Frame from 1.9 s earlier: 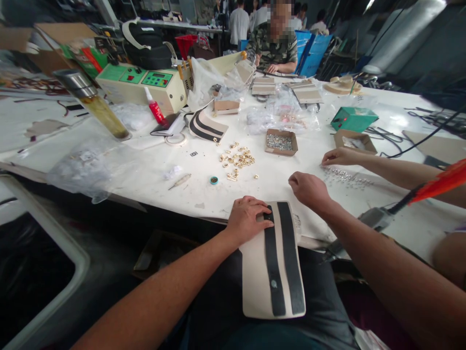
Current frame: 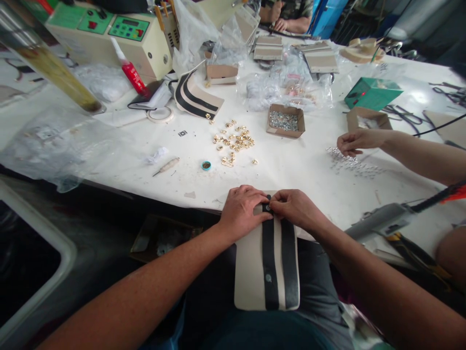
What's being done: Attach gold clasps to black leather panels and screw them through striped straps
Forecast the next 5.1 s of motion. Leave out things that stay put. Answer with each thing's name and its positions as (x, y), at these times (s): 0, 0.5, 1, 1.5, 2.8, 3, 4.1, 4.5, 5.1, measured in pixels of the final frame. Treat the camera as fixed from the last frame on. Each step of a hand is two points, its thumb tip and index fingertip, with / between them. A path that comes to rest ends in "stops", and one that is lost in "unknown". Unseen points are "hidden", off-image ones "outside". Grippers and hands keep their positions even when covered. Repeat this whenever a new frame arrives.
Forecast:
gray electric screwdriver: (377, 221) (377, 221) (370, 225) (341, 174) (325, 177) (324, 176) (315, 175) stops
right hand: (274, 207)/(275, 212) (296, 216)/(298, 223) (337, 226)/(342, 223) (291, 175)/(298, 185) (282, 179)/(287, 192) (282, 178)/(286, 193) (270, 186)/(279, 195) unknown

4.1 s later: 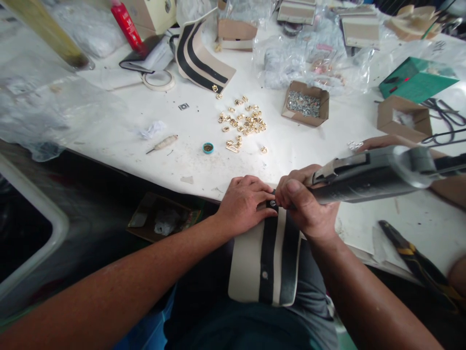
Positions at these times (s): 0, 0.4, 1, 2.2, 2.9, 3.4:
striped beige and black leather panel: (264, 248) (265, 246) (265, 246) (266, 246) (265, 246) (267, 260)
gray electric screwdriver: (360, 178) (361, 178) (362, 178) (366, 181) (358, 183) (358, 199)

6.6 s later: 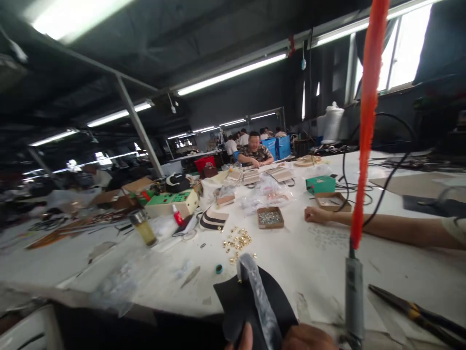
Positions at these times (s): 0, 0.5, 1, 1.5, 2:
striped beige and black leather panel: (256, 311) (271, 328) outside (294, 346) (294, 347)

